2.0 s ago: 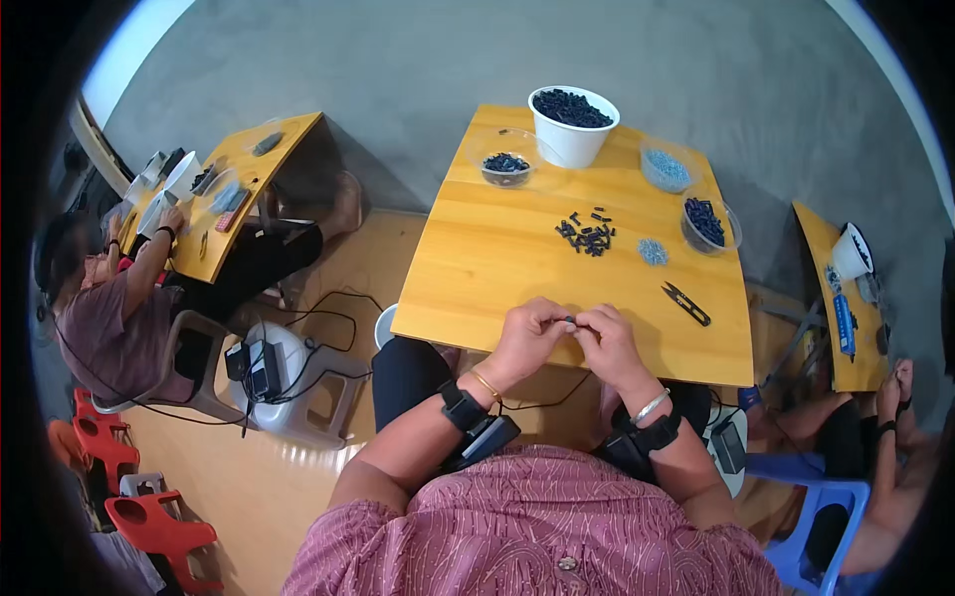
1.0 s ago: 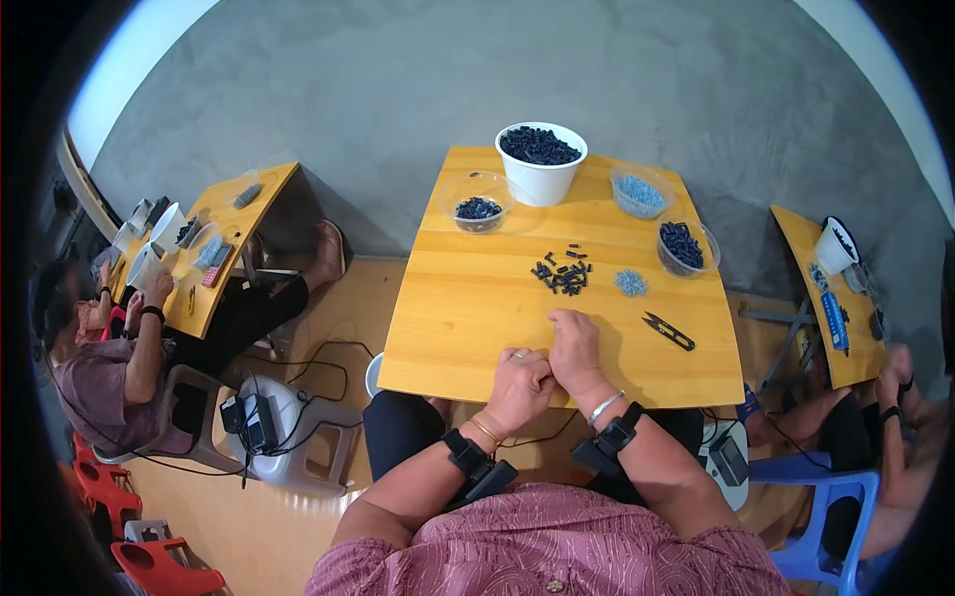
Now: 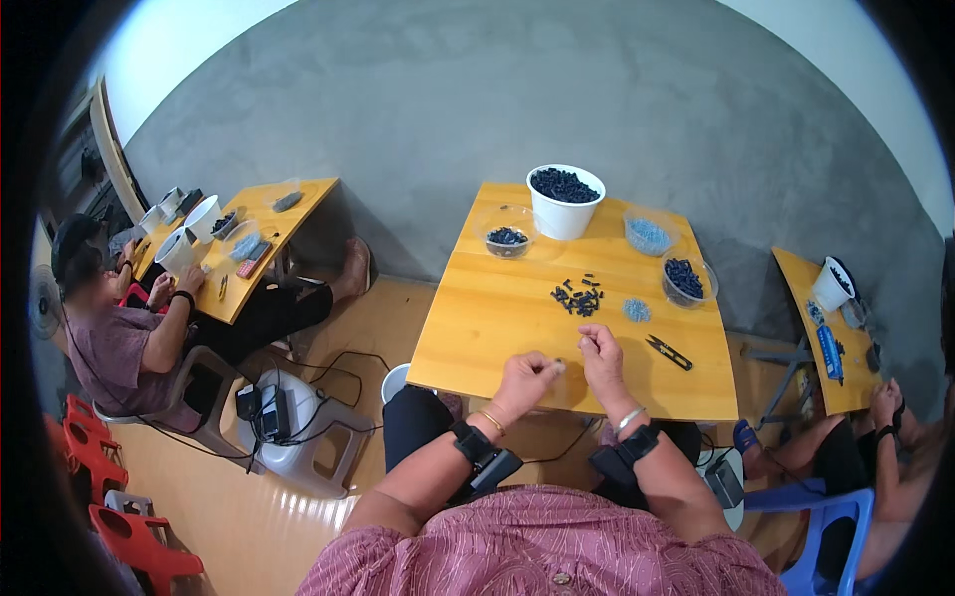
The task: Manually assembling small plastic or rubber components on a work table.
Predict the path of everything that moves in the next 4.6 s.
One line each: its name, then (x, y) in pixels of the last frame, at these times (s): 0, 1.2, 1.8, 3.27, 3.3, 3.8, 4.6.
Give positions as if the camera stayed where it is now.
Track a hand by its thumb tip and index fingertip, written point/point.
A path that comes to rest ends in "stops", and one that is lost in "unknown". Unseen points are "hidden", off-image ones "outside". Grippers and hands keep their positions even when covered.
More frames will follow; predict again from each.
pile of light blue inserts: (636, 308) (636, 308) (636, 308) (636, 308) (636, 308) (634, 309) (614, 302)
left hand: (559, 371)/(554, 378) (555, 377)/(560, 381) (546, 365)/(550, 367) (536, 356)/(539, 358) (536, 356)/(539, 358) (538, 362)/(539, 364) (542, 362)/(543, 363)
right hand: (580, 342)/(578, 335) (603, 358)/(601, 353) (618, 295)/(619, 294) (594, 351)/(592, 339) (612, 345)/(611, 334) (643, 318)/(653, 296) (629, 332)/(631, 318)

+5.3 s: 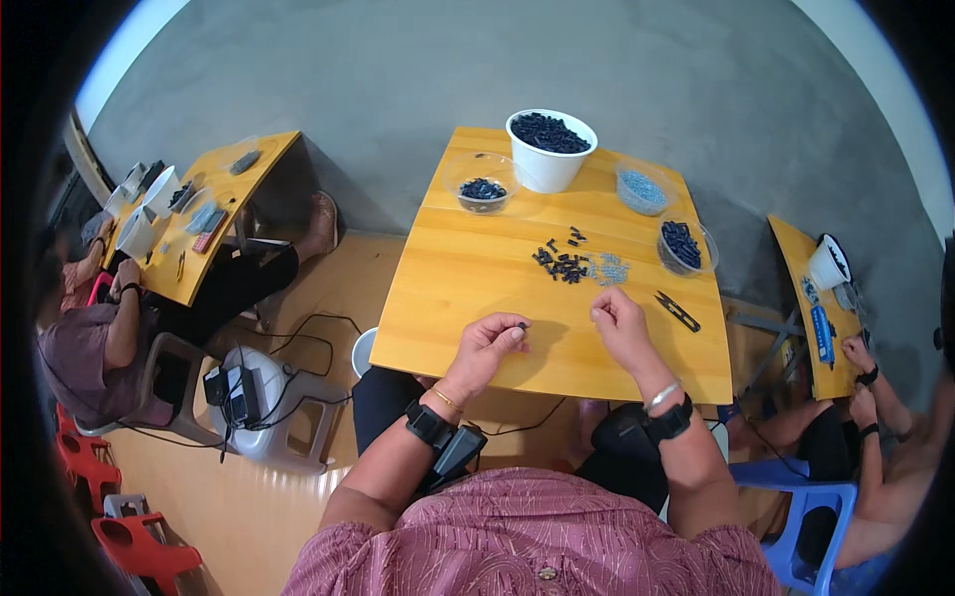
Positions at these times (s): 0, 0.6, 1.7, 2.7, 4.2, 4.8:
small dark plastic sleeve: (522, 326) (539, 344) (538, 338) hidden (524, 336) (525, 336)
left hand: (516, 334)/(525, 327) (529, 348)/(546, 343) (535, 347)/(546, 340) (538, 358)/(541, 354) (520, 344)/(525, 342) (520, 344)/(525, 342)
right hand: (594, 315)/(596, 313) (571, 347)/(569, 342) (563, 340)/(561, 338) (553, 349)/(548, 346) (572, 273)/(574, 272) (579, 276)/(578, 275)

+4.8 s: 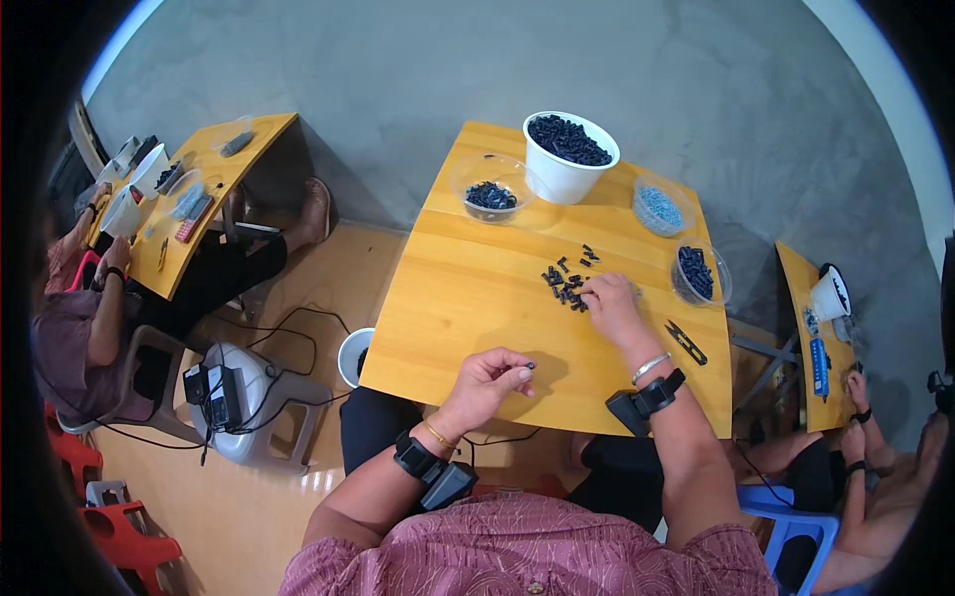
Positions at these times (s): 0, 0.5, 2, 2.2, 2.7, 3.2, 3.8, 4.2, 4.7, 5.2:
small dark plastic plug: hidden hidden (553, 323) (554, 343) (542, 361) stops
right hand: (589, 297)/(588, 296) (594, 291)/(595, 292) (559, 325)/(559, 323) (560, 345)/(560, 342) (553, 362)/(551, 359) (552, 361)/(548, 356) (548, 365)/(547, 360) stops

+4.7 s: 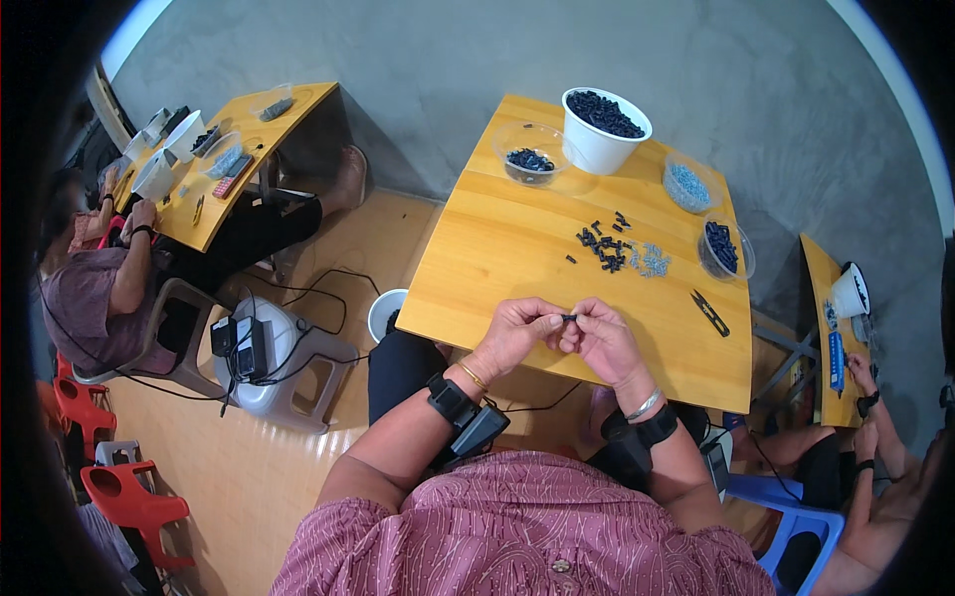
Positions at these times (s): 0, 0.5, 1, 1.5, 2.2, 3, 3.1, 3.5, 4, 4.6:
small dark plastic sleeve: (566, 317) (568, 319) (568, 323) (566, 319) (563, 314) (582, 331) (581, 331) (584, 328) (589, 323) (595, 315)
small dark plastic plug: (573, 317) (574, 318) (572, 325) hidden hidden hidden hidden hidden hidden (604, 318)
left hand: (556, 322)/(564, 322) (558, 324)/(563, 327) (559, 327)/(562, 331) (560, 323)/(562, 327) (554, 319)/(564, 315) (575, 339)/(576, 335) (575, 338)/(576, 335) (566, 344)/(566, 345) (565, 340)/(565, 341) (583, 318)/(588, 326)
right hand: (580, 319)/(578, 316) (579, 320)/(577, 318) (575, 326)/(579, 324) (574, 324)/(574, 321) (568, 326)/(570, 325) (591, 340)/(594, 335) (595, 324)/(597, 317) (583, 296)/(577, 291) (580, 297)/(576, 293) (605, 323)/(607, 316)

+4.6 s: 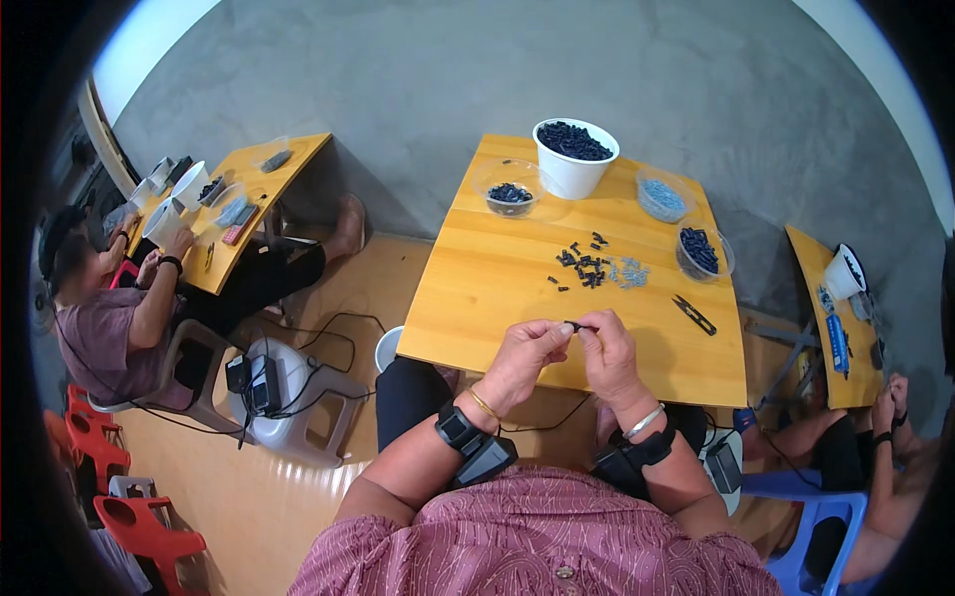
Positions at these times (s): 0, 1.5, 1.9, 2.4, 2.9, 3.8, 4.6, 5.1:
tiny light blue insert: hidden hidden hidden hidden hidden hidden (601, 308) (586, 322)
left hand: (562, 330)/(568, 337) (540, 336)/(546, 335) unknown
right hand: (583, 332)/(584, 326) (601, 284)/(602, 281) (599, 283)/(598, 279) (579, 279)/(585, 275) (543, 342)/(544, 333) (620, 289)/(620, 287) (604, 306)/(599, 305) (591, 317)/(585, 317)

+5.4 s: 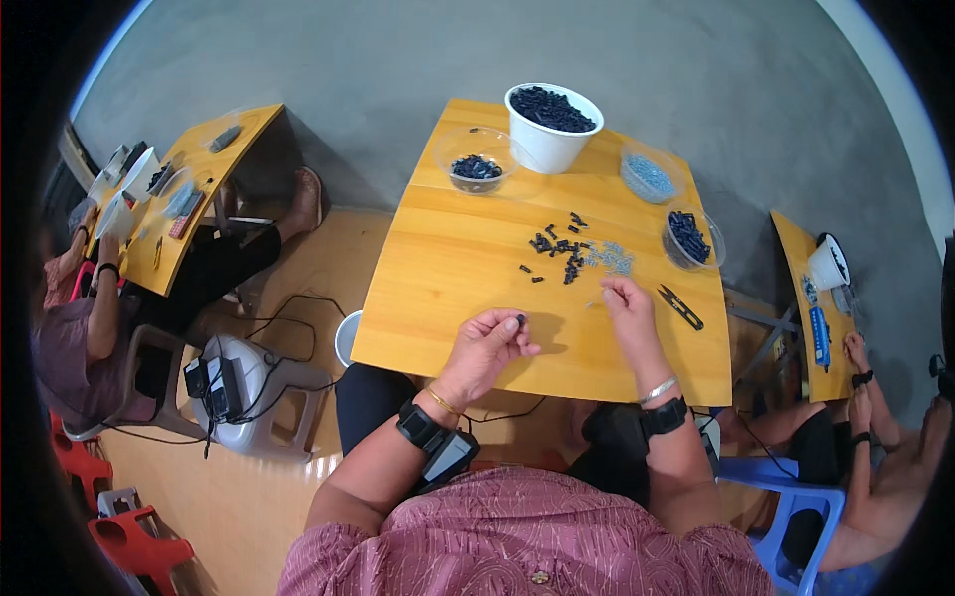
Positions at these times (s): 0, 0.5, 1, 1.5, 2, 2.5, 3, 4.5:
small dark plastic sleeve: (521, 319) (507, 314) (525, 325) (528, 325) stops
left hand: (510, 327)/(522, 324) (501, 318)/(511, 321) (515, 326)/(526, 326) (518, 331)/(527, 325) (524, 336)/(532, 324) (526, 337)/(534, 328) (535, 344)/(540, 332) (527, 340)/(532, 333)
right hand: (604, 295)/(601, 294) (643, 292)/(637, 290) (615, 290)/(614, 285) (564, 321)/(568, 318) (540, 333)/(536, 326) (551, 328)/(545, 324) (550, 334)/(544, 331) (563, 315)/(555, 291)

